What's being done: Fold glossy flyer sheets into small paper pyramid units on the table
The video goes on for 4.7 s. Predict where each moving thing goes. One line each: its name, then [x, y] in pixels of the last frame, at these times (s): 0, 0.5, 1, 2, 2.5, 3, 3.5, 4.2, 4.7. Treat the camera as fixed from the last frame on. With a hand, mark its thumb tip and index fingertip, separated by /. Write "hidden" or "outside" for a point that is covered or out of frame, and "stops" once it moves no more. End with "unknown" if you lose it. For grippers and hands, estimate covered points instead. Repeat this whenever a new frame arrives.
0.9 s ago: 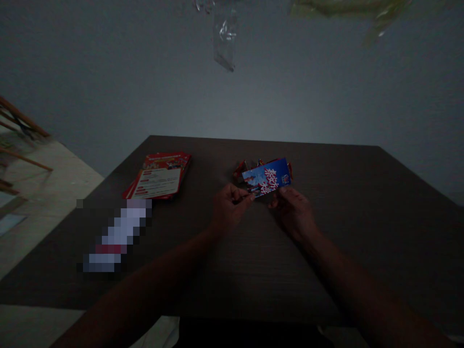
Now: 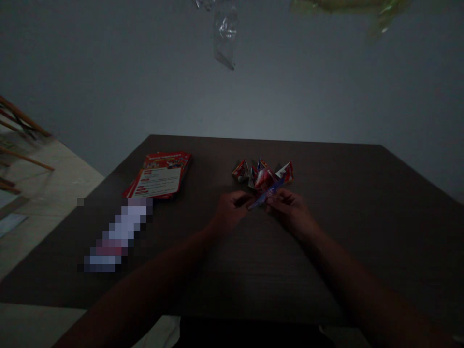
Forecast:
blue and red glossy flyer: [265, 195] [260, 206] [257, 204] [260, 208] [261, 208] [264, 205] [266, 203] stops
left hand: [257, 205]/[256, 202] [253, 209]/[253, 211] [244, 215]/[243, 217] [246, 218]/[245, 216] [244, 214]/[244, 213] [248, 217]/[250, 217] stops
right hand: [270, 200]/[270, 199] [266, 226]/[258, 224] [262, 233]/[251, 225] [263, 215]/[266, 221] [263, 213]/[265, 218] [266, 210]/[268, 214] [270, 207]/[270, 212] stops

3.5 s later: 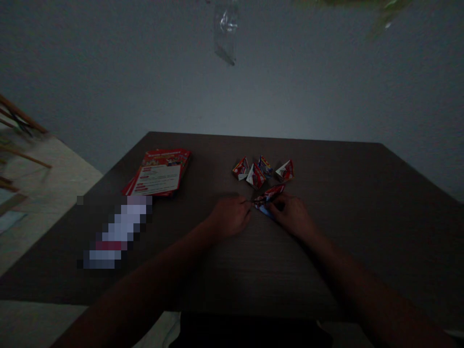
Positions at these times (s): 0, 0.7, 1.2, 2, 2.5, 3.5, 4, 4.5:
left hand: [251, 213]/[250, 210] [250, 213]/[250, 210] [251, 213]/[252, 211] [245, 210]/[249, 209] [247, 213]/[251, 208] [251, 215]/[253, 210] [254, 220]/[259, 210] [252, 221]/[259, 213]

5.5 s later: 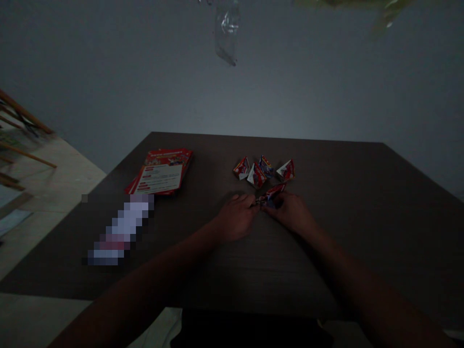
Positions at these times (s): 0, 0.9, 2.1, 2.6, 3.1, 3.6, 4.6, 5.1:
blue and red glossy flyer: [270, 197] [271, 203] [272, 215] [268, 215] [266, 213] [266, 211] [262, 212] [262, 212]
left hand: [253, 217]/[261, 210] [252, 218]/[262, 208] [264, 223]/[261, 209] [262, 222]/[264, 207] [256, 216]/[267, 205] [257, 217]/[269, 206] [260, 228]/[265, 214] [259, 224]/[264, 217]
right hand: [264, 206]/[274, 206] [280, 220]/[284, 218] [280, 200]/[280, 192] [279, 203]/[276, 197] [278, 203]/[277, 201] [277, 205]/[273, 201] [272, 227]/[265, 215] [272, 227]/[265, 216]

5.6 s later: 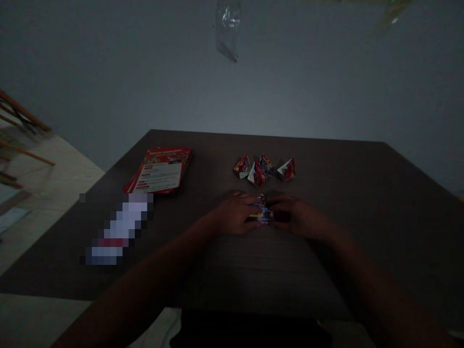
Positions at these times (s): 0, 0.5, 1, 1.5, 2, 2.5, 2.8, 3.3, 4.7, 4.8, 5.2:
left hand: [261, 226]/[265, 215] [263, 225]/[265, 210] [257, 219]/[263, 207] [260, 219]/[263, 209] [249, 216]/[250, 213] unknown
right hand: [274, 225]/[266, 215] [269, 220]/[260, 210] [266, 210]/[261, 204] [266, 211]/[263, 192] [265, 211]/[264, 193] [265, 211]/[264, 193] [263, 212]/[262, 195] [264, 212]/[262, 204] [266, 215]/[265, 215] stops

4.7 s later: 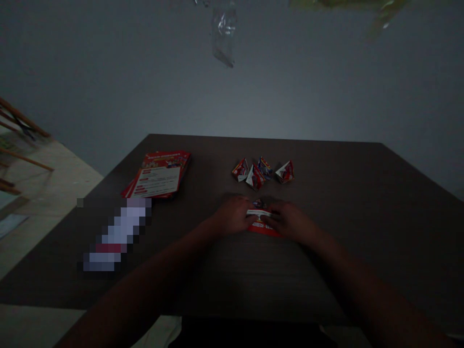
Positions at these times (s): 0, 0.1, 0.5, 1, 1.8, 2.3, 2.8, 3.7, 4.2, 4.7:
left hand: [257, 217]/[255, 216] [257, 218]/[254, 216] [255, 216]/[250, 215] [256, 216]/[243, 213] [245, 217]/[233, 214] [235, 216]/[225, 215] [233, 215]/[226, 215] [238, 215]/[241, 213] [246, 210]/[242, 199] [248, 214]/[244, 195]
right hand: [265, 219]/[264, 219] [263, 218]/[264, 219] [262, 216]/[264, 215] [262, 216]/[266, 214] [272, 220]/[276, 214] [283, 221]/[282, 217] [284, 223]/[284, 217] [278, 215]/[277, 215] [276, 211]/[277, 213] [276, 212]/[276, 214]

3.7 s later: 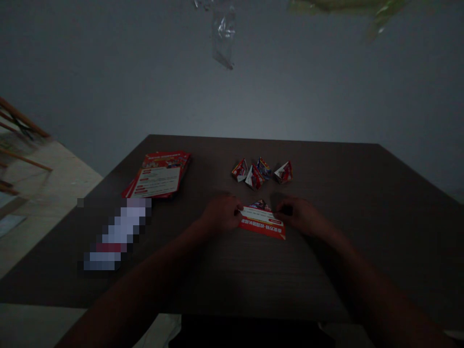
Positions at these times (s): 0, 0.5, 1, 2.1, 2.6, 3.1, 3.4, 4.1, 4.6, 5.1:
blue and red glossy flyer: [261, 220] [258, 215] [255, 212] [265, 201] [262, 193] [273, 184] [270, 180] [273, 177] [271, 177] [270, 179]
left hand: [238, 214]/[241, 212] [246, 209]/[242, 198] [248, 213]/[244, 195] [254, 213]/[253, 210] [252, 212]/[255, 206] [258, 212]/[260, 200] [259, 210]/[263, 204] [259, 203]/[259, 199] [260, 201]/[258, 202] [260, 200]/[239, 204]
right hand: [277, 214]/[277, 214] [276, 210]/[276, 212] [275, 210]/[275, 213] [283, 203]/[277, 196] [267, 213]/[264, 201] [280, 203]/[280, 193] [272, 208]/[272, 198] [268, 206]/[268, 202] stops

